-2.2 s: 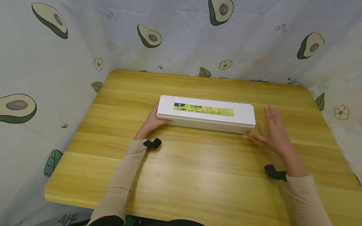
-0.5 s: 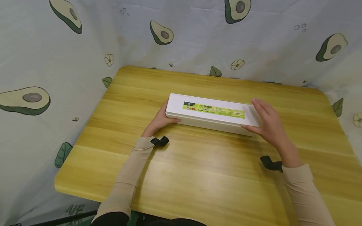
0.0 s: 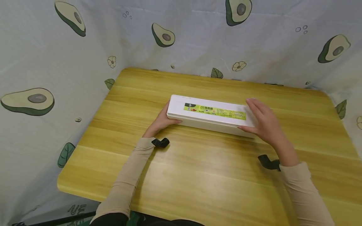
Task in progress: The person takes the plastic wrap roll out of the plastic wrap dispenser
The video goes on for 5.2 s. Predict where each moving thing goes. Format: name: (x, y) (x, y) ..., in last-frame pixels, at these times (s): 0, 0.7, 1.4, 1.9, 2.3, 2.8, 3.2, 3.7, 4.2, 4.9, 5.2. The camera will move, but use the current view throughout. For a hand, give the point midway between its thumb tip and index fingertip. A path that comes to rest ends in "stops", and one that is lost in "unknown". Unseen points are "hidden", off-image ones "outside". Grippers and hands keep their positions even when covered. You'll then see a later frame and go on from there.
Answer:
white dispenser lid with green label: (217, 112) (217, 112) (217, 112) (217, 112) (217, 112) (217, 112) (218, 112) (218, 112) (220, 107) (224, 110) (228, 111)
right hand: (250, 114) (240, 114) (231, 113) (223, 112) (219, 111) (215, 113) (213, 113) (213, 113) (215, 109) (218, 111) (222, 112)

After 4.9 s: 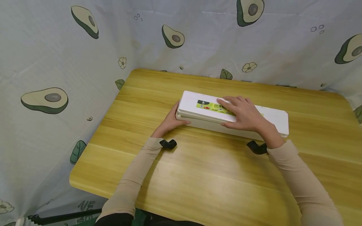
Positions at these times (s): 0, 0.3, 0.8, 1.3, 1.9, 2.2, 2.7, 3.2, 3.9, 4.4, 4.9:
white dispenser lid with green label: (233, 111) (237, 113) (245, 114) (251, 115) (260, 120) (267, 121) (284, 125) (293, 129) (303, 132) (313, 134) (322, 137)
right hand: (227, 112) (231, 113) (238, 115) (243, 116) (252, 118) (258, 119) (273, 122) (281, 124) (291, 127) (299, 128) (309, 129)

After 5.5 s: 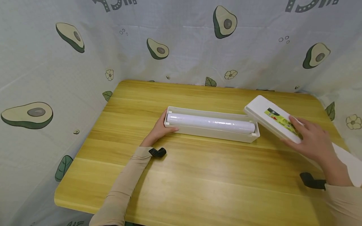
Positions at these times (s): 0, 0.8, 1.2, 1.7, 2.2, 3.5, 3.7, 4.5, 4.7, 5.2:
white dispenser lid with green label: (304, 136) (312, 142) (313, 144) (315, 146) (315, 143) (316, 146) stops
right hand: (293, 127) (305, 131) (307, 132) (310, 134) (315, 133) (319, 136) stops

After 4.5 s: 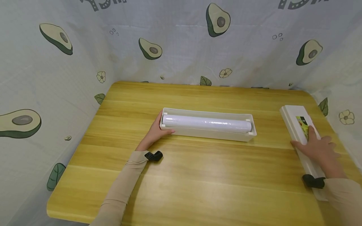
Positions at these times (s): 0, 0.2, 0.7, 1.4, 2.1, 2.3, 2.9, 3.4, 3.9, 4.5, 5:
right hand: (313, 133) (313, 133) (314, 133) (314, 131) (306, 127) (304, 127) (297, 124) (293, 124) (291, 123) (283, 121) (277, 121)

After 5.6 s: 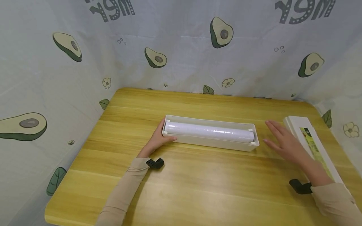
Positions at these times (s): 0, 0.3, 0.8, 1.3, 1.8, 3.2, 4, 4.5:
right hand: (272, 131) (269, 131) (265, 131) (260, 131) (253, 130) (235, 133) (227, 130) (222, 130)

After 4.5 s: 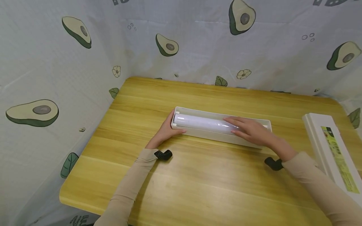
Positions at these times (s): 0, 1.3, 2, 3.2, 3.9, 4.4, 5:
plastic wrap roll: (221, 126) (222, 127) (222, 125) (226, 123) (232, 121) (236, 121) (241, 123)
right hand: (235, 126) (231, 128) (232, 128) (236, 125) (242, 124) (246, 125) (250, 127)

